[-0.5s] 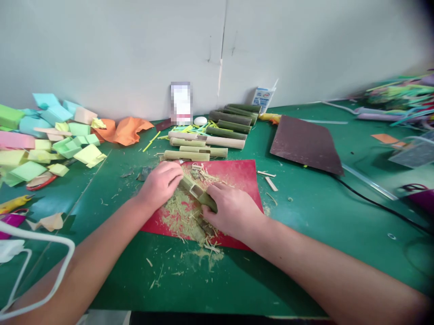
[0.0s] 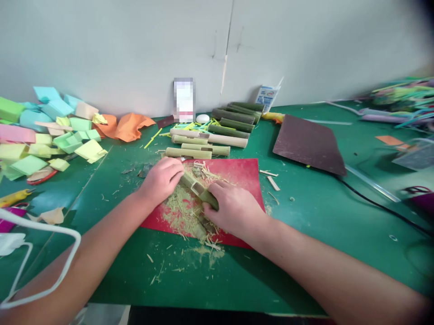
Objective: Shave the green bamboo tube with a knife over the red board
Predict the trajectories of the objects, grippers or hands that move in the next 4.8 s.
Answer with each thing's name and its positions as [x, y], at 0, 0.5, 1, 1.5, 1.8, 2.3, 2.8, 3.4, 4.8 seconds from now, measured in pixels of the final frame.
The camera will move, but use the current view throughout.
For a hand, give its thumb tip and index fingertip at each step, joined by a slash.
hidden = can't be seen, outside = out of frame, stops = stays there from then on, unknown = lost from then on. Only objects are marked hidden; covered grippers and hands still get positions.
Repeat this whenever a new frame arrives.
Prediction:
left hand: [186, 175]/[189, 176] [189, 177]/[192, 179] [191, 180]/[194, 181] [191, 180]/[195, 181] [192, 181]/[195, 181] [193, 182]/[196, 183] [194, 181]/[196, 183] [194, 182]/[196, 183] [185, 183]/[188, 178]

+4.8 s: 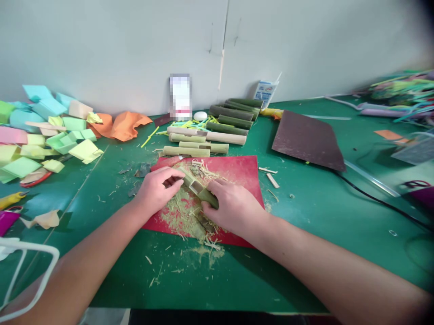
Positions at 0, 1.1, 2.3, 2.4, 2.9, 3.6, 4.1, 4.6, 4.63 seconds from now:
left hand: [182, 181]/[185, 176] [188, 185]/[190, 186] [191, 188]/[192, 191] [190, 186]/[193, 187] [186, 176]/[187, 177] [190, 179]/[190, 183] stops

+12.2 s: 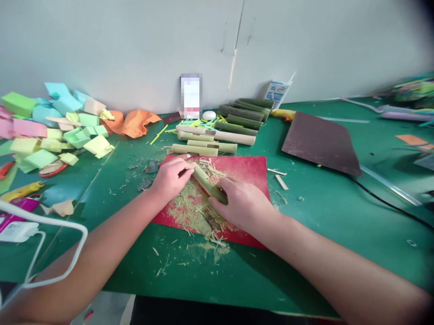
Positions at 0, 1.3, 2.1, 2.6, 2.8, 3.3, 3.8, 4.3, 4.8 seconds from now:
left hand: [192, 170]/[196, 168] [199, 175]/[197, 181] [196, 175]/[197, 179] [200, 179]/[200, 183] [202, 182]/[203, 185] [198, 175]/[197, 180] [198, 175]/[196, 182] [202, 181]/[202, 185] [197, 174]/[196, 179]

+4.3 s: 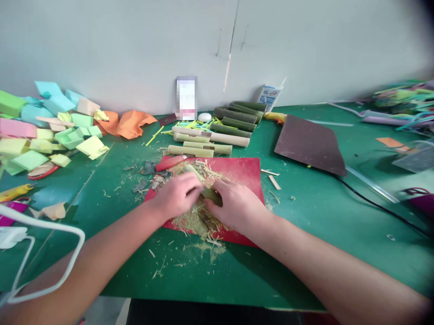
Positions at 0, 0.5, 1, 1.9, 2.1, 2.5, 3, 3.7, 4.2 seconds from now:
left hand: [199, 181]/[199, 185] [194, 175]/[192, 179] [193, 174]/[192, 178] [201, 181]/[200, 185] [201, 185]/[201, 188] [199, 183]/[198, 186] [196, 178]/[194, 183] [201, 184]/[201, 188] [199, 182]/[201, 185]

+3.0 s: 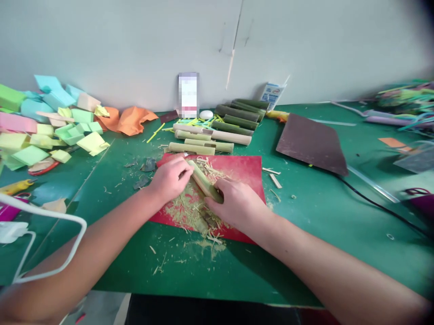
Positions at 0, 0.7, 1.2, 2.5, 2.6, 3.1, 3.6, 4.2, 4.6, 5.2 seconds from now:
left hand: [196, 178]/[194, 183] [201, 184]/[202, 188] [200, 182]/[201, 185] [197, 178]/[197, 181] [196, 177]/[196, 180] [186, 163]/[186, 171] [188, 167]/[187, 168] [188, 165]/[186, 168] [189, 168]/[185, 164] [185, 167]/[184, 162]

